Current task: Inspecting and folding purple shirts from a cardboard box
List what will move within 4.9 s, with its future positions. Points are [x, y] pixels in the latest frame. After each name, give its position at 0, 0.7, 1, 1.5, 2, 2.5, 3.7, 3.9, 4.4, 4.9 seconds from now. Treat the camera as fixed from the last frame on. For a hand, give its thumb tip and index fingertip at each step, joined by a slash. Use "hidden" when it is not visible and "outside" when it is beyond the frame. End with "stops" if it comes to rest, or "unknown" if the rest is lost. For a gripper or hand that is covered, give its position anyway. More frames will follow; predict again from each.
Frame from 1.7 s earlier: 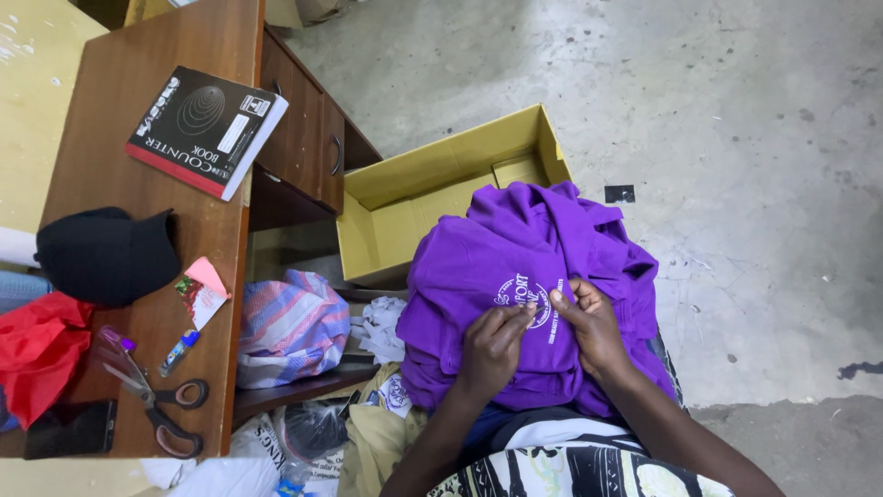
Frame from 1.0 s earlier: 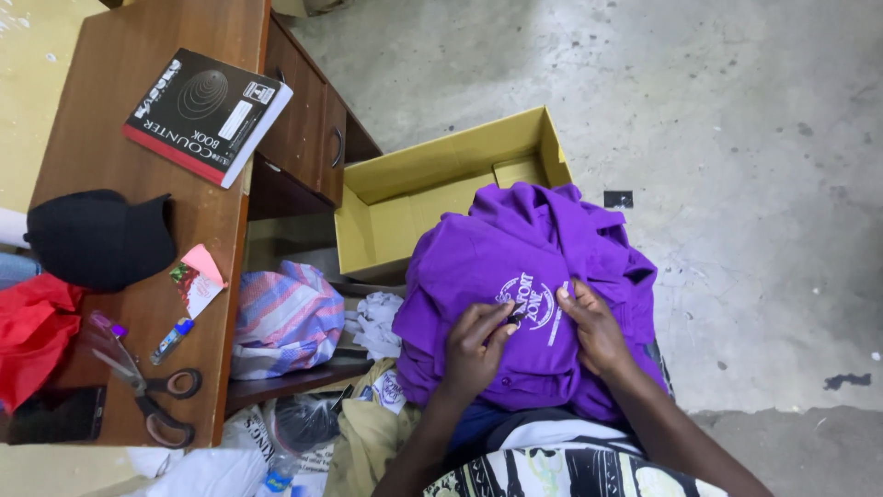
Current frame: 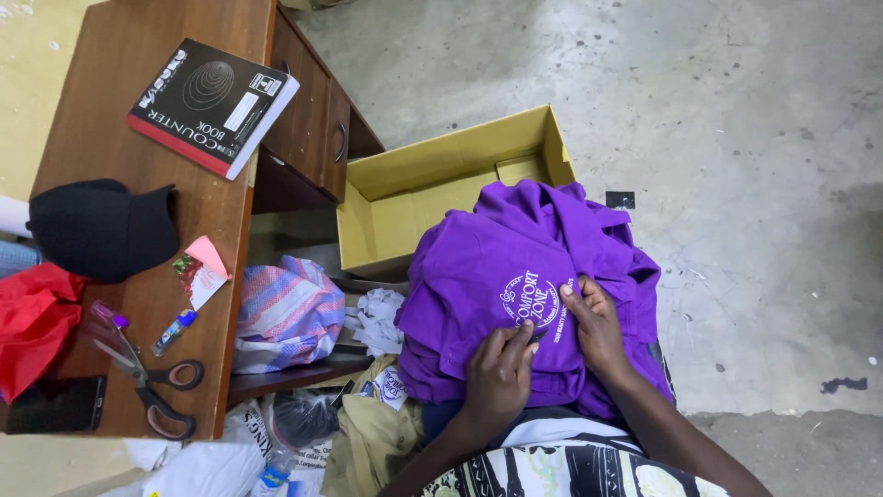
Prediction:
purple polo shirt with white logo: [513, 284] [517, 283] [517, 281] [517, 282] [515, 285] [517, 287] [521, 285] [518, 288] [533, 283] [533, 282]
small black thread snips: [533, 333] [531, 331] [534, 328] [532, 326] [529, 323] [527, 308] [526, 293] [520, 286] [522, 309] [515, 312]
left hand: [531, 350]/[530, 322] [533, 346]/[528, 323] [533, 342]/[533, 321] [531, 340]/[529, 320] [527, 337]/[525, 312] [528, 321]/[526, 298] [523, 302]/[524, 287] [519, 299]/[519, 281] [521, 319]/[521, 298] [513, 322]/[517, 299]
right hand: [566, 290]/[563, 298] [564, 290]/[560, 296] [565, 289]/[562, 297] [566, 290]/[561, 294] [563, 297]/[557, 293] [568, 305]/[567, 301] [570, 310]/[555, 284] [547, 333]/[544, 297] [573, 311]/[568, 288] [576, 307]/[565, 286]

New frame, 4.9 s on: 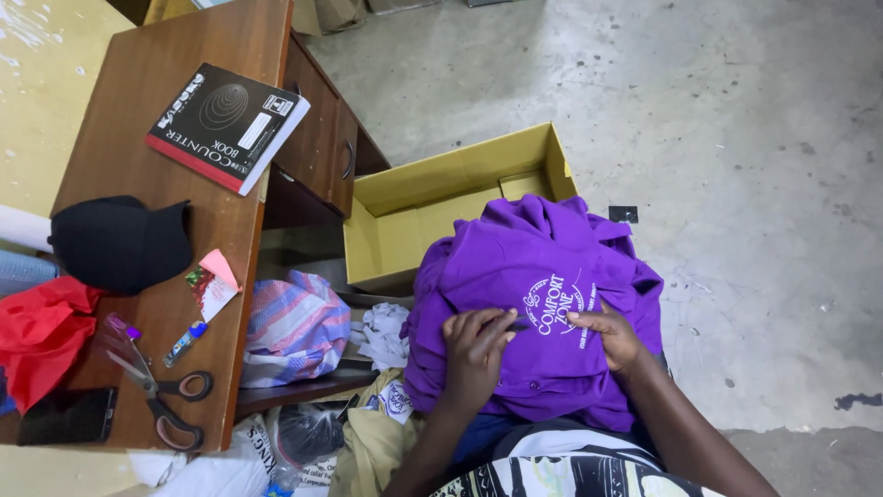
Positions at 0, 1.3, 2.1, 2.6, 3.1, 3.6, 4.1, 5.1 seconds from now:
small black thread snips: [515, 324] [536, 340] [524, 330] stops
left hand: [512, 335]/[516, 311] [526, 351]/[529, 329] [517, 341]/[520, 322] [520, 351]/[519, 325] [517, 350]/[519, 325] [515, 351]/[520, 324] [516, 345]/[526, 324] [525, 346]/[528, 326]

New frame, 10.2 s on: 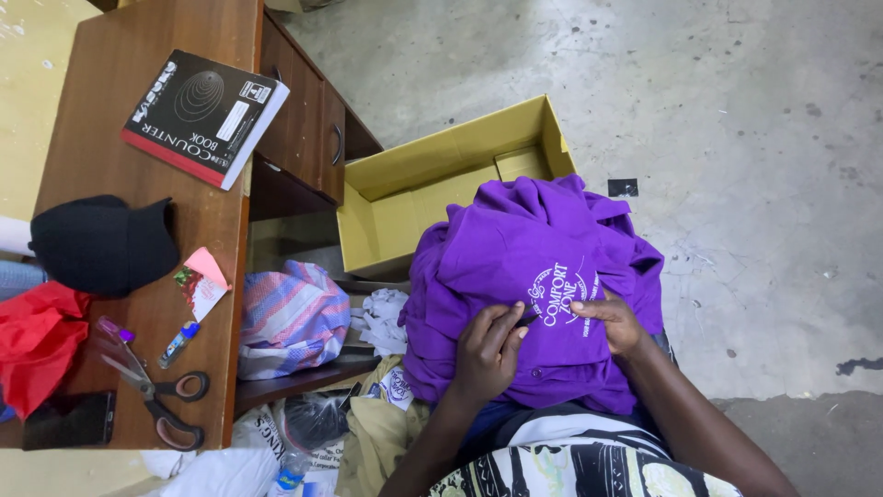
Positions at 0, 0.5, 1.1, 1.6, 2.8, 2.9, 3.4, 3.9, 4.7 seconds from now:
left hand: [525, 327]/[524, 305] [522, 324]/[527, 302] [525, 322]/[521, 304] [524, 322]/[521, 302] [516, 313]/[520, 291] stops

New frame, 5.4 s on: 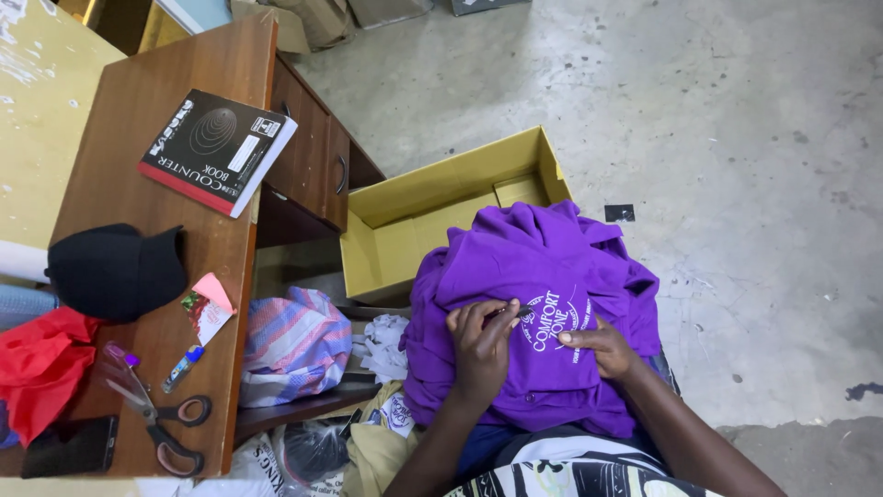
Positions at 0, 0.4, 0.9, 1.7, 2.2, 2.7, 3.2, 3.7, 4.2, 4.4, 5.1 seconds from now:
small black thread snips: [521, 312] [519, 310] [527, 313] [528, 306] [530, 305] [533, 302] [535, 303] [536, 299] [538, 298] [539, 296] [512, 317]
left hand: [517, 319]/[519, 302] [515, 319]/[517, 300] [521, 321]/[527, 301] [522, 312]/[529, 298] [522, 308]/[530, 295] [530, 308]/[534, 289] [531, 308]/[534, 288] [533, 306]/[536, 290] [533, 305]/[537, 289] [533, 303]/[539, 289] [509, 323]/[512, 302]
right hand: [566, 341]/[555, 316] [568, 340]/[558, 315] [571, 341]/[560, 315] [570, 339]/[560, 313] [570, 337]/[565, 306] [569, 336]/[566, 302] [569, 334]/[567, 300] [564, 336]/[563, 300] [565, 338]/[565, 303] [564, 339]/[564, 303] [585, 312]/[572, 305]

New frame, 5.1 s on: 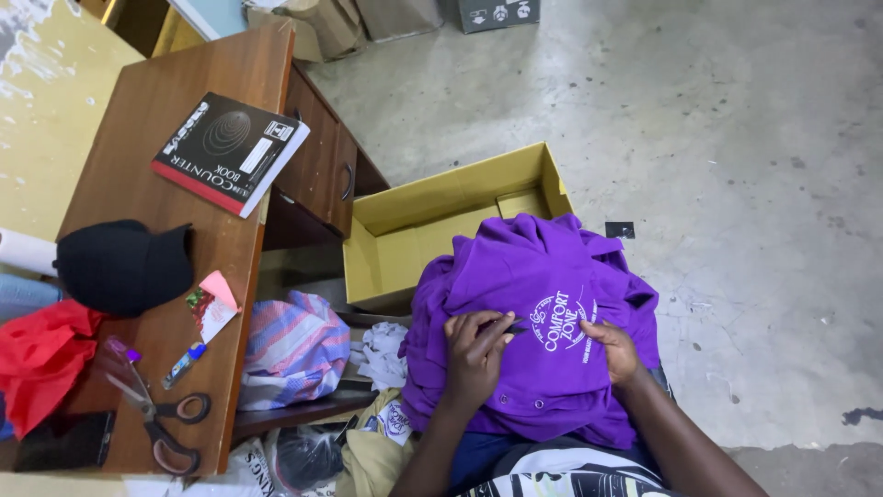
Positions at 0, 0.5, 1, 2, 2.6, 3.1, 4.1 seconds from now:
purple polo shirt with white logo: [535, 313] [535, 315] [537, 315] [536, 318] [523, 321] [519, 321] [540, 320]
small black thread snips: [516, 327] [520, 329] [525, 326] [509, 316] [449, 260] [425, 283] [379, 327]
left hand: [512, 333]/[516, 312] [517, 334]/[522, 314] [522, 332]/[527, 314] [498, 322]/[506, 310] [468, 306]/[467, 287] [481, 325]/[489, 297] [390, 342]/[366, 322]
right hand: [586, 326]/[572, 319] [588, 324]/[574, 320] [587, 325]/[571, 321] [597, 323]/[574, 317] [572, 315]/[553, 314] [571, 314]/[554, 303] [592, 319]/[589, 301]

